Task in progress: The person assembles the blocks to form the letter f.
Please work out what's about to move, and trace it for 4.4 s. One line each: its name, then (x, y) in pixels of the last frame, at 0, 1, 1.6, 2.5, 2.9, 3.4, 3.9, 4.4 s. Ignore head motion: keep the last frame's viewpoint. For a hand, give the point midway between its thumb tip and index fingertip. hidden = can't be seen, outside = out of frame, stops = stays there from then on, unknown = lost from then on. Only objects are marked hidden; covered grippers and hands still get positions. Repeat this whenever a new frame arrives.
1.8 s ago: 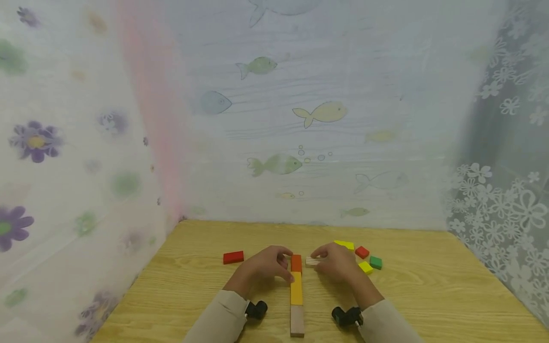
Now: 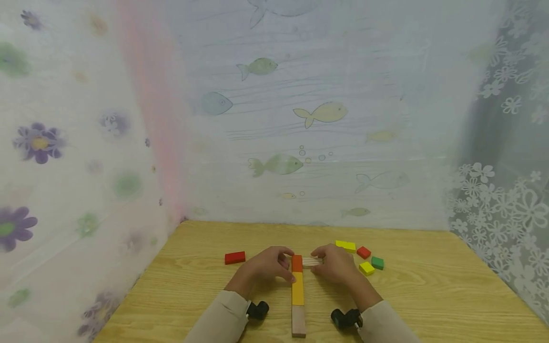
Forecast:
left hand: (293, 267) (293, 268) (293, 268) (293, 268) (293, 267) (291, 257) (278, 249) (248, 244)

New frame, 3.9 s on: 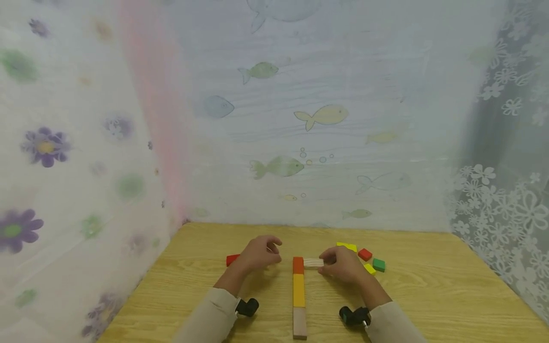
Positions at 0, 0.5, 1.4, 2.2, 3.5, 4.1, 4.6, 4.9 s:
long red block: (233, 260) (233, 260) (233, 260) (237, 256) (246, 253) (256, 253) (266, 255) (270, 257)
left hand: (279, 251) (249, 246) (230, 257) (229, 259) (240, 255) (249, 255) (259, 256) (264, 258)

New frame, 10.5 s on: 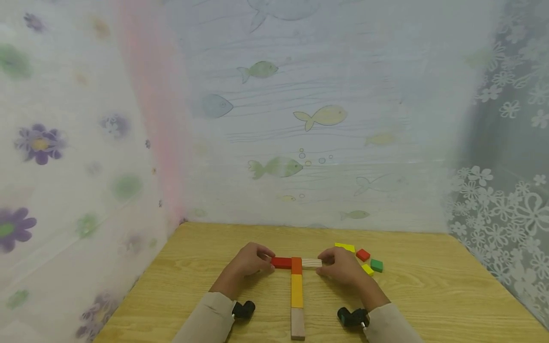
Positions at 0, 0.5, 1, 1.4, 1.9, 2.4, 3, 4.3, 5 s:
blue block: hidden hidden hidden (340, 268) (340, 268) (340, 268) (342, 266) (338, 255) (329, 249)
right hand: (314, 265) (315, 265) (315, 261) (320, 256) (334, 260) (339, 269) (339, 270) (337, 257) (328, 252)

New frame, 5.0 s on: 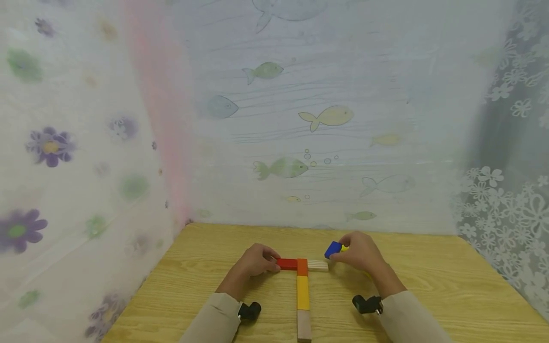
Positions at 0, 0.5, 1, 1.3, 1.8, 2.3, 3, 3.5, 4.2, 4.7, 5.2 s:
blue block: (334, 250) (325, 246) (319, 245) (316, 245) (311, 246) (305, 248) (302, 249) (302, 250) stops
right hand: (332, 252) (323, 247) (317, 245) (314, 246) (309, 247) (303, 249) (301, 250) (301, 250) stops

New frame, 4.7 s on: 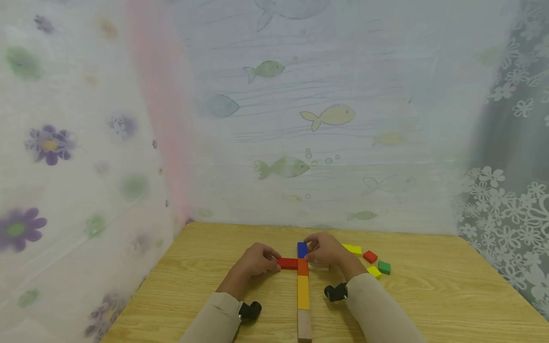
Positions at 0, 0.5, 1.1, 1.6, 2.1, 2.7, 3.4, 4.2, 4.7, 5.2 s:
right hand: (301, 251) (301, 252) (301, 251) (301, 248) (301, 249) (301, 248) (307, 246) (337, 241) (349, 246) (353, 250)

